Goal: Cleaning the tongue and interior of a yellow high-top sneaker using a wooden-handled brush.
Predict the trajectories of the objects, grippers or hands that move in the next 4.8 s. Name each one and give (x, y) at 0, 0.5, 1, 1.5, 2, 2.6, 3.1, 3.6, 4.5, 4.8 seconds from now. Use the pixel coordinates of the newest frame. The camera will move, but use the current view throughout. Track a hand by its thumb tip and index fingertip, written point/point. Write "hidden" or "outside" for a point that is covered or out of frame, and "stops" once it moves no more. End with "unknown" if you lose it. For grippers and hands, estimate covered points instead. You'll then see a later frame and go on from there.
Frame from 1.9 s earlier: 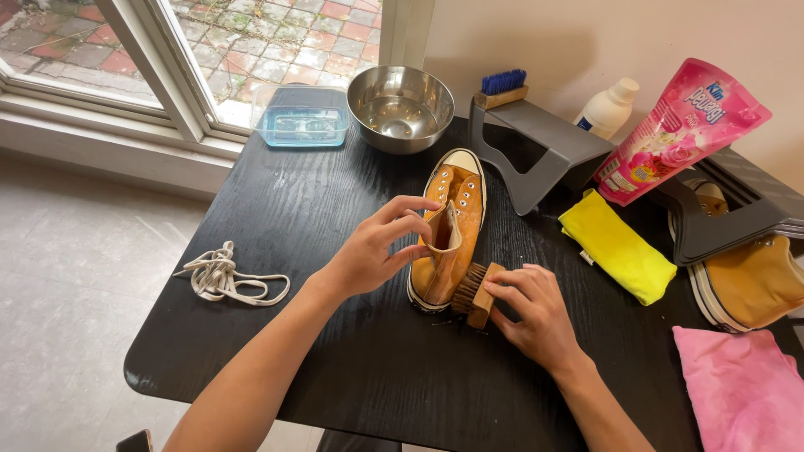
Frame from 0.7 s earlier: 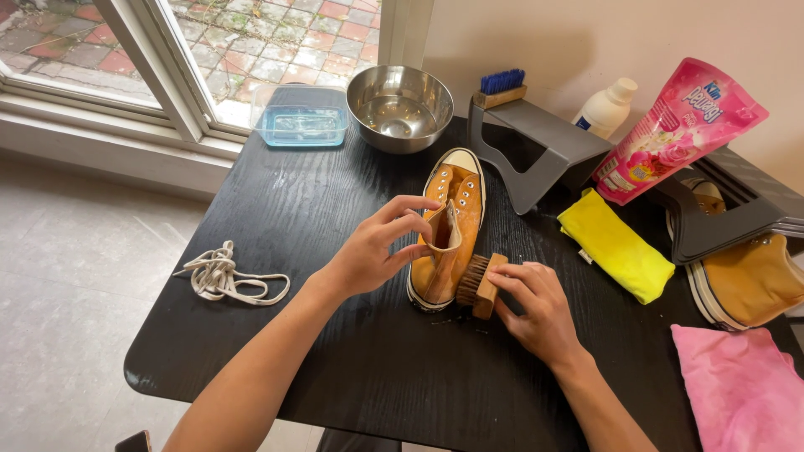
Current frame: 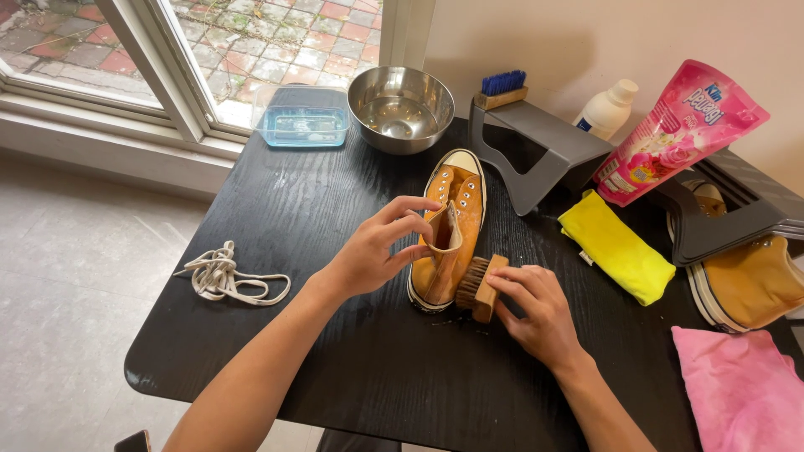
wooden brush with brown bristles: (482, 288) (481, 288) (482, 289) (479, 293) (479, 293) (471, 302) (461, 302) (467, 293) (473, 296) (471, 301)
right hand: (490, 296)/(486, 279) (491, 296)/(488, 279) (491, 299)/(488, 278) (489, 308)/(486, 281) (489, 305)/(486, 282) (476, 310)/(473, 291) (470, 309)/(471, 284) (479, 297)/(480, 270) (478, 311)/(491, 279) (476, 313)/(484, 284)

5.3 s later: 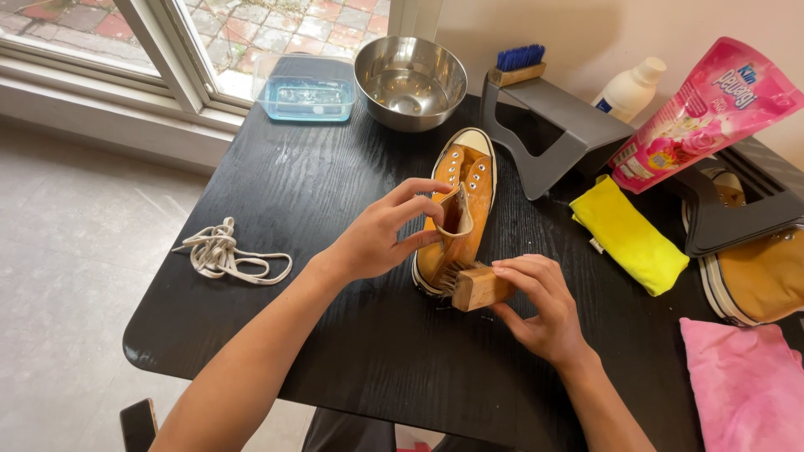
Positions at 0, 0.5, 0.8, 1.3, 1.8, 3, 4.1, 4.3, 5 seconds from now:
yellow high-top sneaker: (455, 213) (456, 212) (456, 212) (454, 213) (455, 212) (457, 211) (457, 213) (457, 212) (448, 233)
wooden brush with brown bristles: (477, 285) (491, 274) (475, 285) (489, 270) (487, 272) (472, 267) (473, 281) (458, 307) (495, 309)
left hand: (442, 237)/(438, 227) (441, 236)/(438, 226) (441, 234)/(437, 226) (441, 234)/(437, 225) (440, 234)/(438, 226) (440, 234)/(438, 226) (437, 233)/(433, 230) (439, 236)/(431, 229) (473, 270)/(465, 271)
right hand: (484, 300)/(494, 268) (494, 290)/(511, 259) (480, 298)/(490, 270) (492, 288)/(510, 255) (489, 291)/(507, 258) (482, 286)/(496, 257) (483, 298)/(500, 275) (468, 322)/(470, 299) (505, 318)/(520, 306)

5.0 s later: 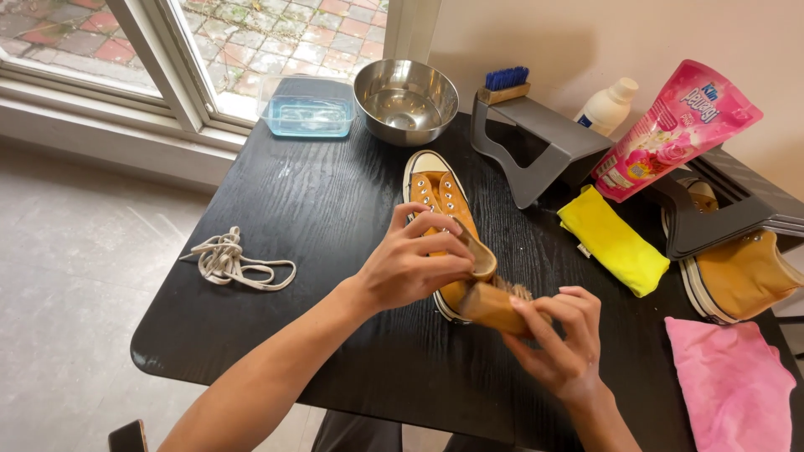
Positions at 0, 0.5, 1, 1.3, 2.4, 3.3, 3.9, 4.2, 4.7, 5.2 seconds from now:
wooden brush with brown bristles: (495, 306) (509, 298) (520, 280) (494, 291) (498, 265) (521, 242) (537, 230) (513, 245) (534, 234) (528, 229)
left hand: (474, 269)/(466, 269) (458, 256)/(474, 215) (454, 247)/(458, 248) (459, 248)/(460, 249) (448, 238)/(450, 234) (448, 236)/(449, 231) (450, 240)/(453, 235) (450, 239)/(452, 233) (452, 243)/(454, 237) (455, 245)/(458, 240)
right hand: (505, 315)/(518, 302) (516, 315)/(527, 292) (530, 299)/(545, 273) (513, 308)/(521, 287) (517, 285)/(522, 262) (527, 262)/(539, 234) (528, 246)/(555, 222) (516, 269)/(533, 239) (523, 250)/(553, 225) (513, 247)/(547, 224)

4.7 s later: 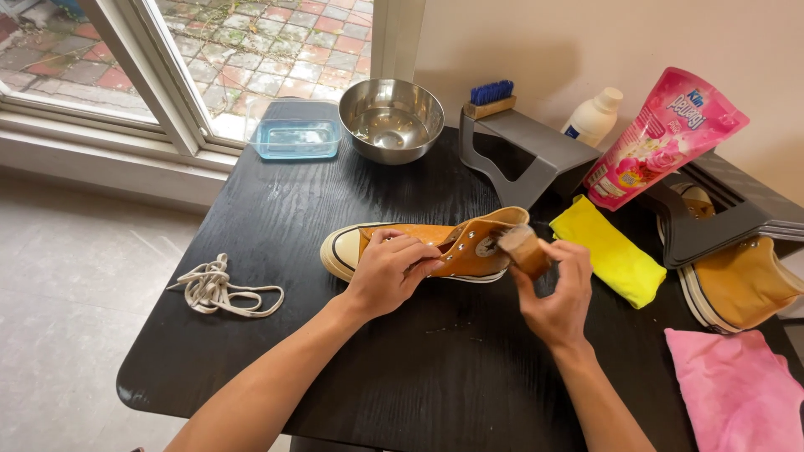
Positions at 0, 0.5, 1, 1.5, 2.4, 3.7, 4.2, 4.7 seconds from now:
wooden brush with brown bristles: (523, 250) (516, 246) (490, 259) (499, 250) (508, 247) (518, 255) (507, 264) (547, 246)
left hand: (439, 264)/(441, 257) (442, 265)/(445, 260) (445, 267)/(449, 259) (446, 268)/(452, 258) (451, 271)/(458, 262) (451, 271)/(459, 261) (449, 271)/(453, 266) (451, 271)/(453, 267)
right hand: (513, 267)/(541, 240) (502, 264)/(535, 240) (480, 282)/(509, 251) (488, 273)/(517, 246) (497, 268)/(528, 244) (514, 276)/(537, 245) (501, 285)/(529, 259) (535, 259)/(560, 258)

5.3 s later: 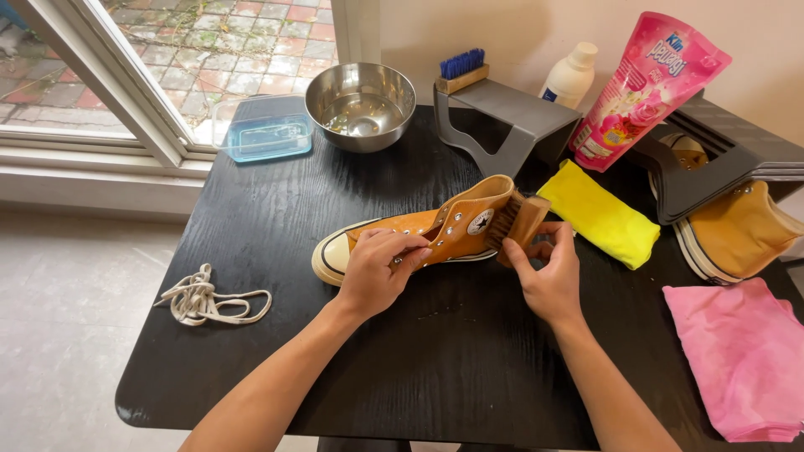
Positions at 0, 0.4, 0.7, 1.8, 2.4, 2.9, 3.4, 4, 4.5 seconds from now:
wooden brush with brown bristles: (518, 226) (508, 232) (513, 228) (496, 225) (470, 244) (485, 240) (513, 222) (473, 241) (509, 223)
left hand: (425, 252)/(427, 247) (424, 249)/(426, 246) (426, 248)/(427, 244) (434, 256)/(438, 251) (436, 259)/(441, 251) (431, 255)/(436, 250) (434, 257)/(439, 252) stops
right hand: (504, 239)/(536, 235) (483, 248)/(523, 237) (491, 245)/(528, 233) (481, 248)/(512, 223) (462, 269)/(485, 233) (476, 264)/(500, 232) (500, 241)/(534, 213) (468, 266)/(494, 231) (501, 244)/(533, 211)

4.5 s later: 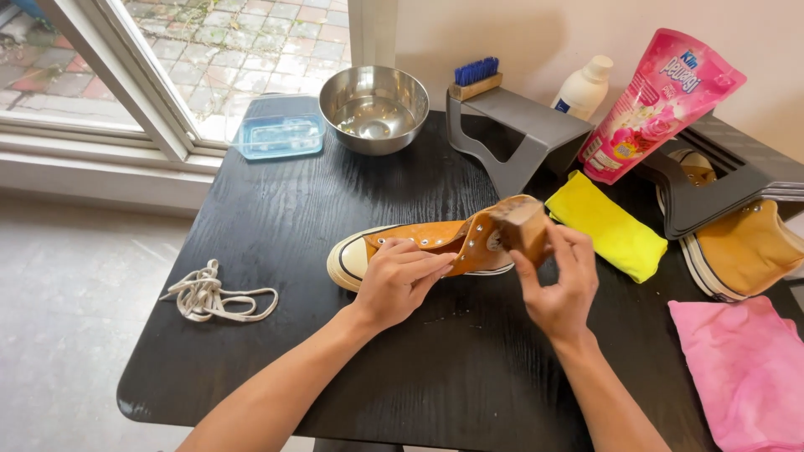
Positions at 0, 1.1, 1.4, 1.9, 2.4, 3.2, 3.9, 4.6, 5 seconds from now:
wooden brush with brown bristles: (521, 231) (486, 261) (491, 258) (503, 267) (508, 249) (505, 248) (498, 252) (515, 239) (520, 235)
right hand: (513, 252)/(546, 220) (473, 282)/(501, 251) (481, 280)/(505, 244) (492, 289)/(512, 252) (493, 272)/(524, 240) (491, 268)/(525, 240) (487, 272)/(517, 242) (501, 257)/(535, 231) (506, 257)/(538, 226)

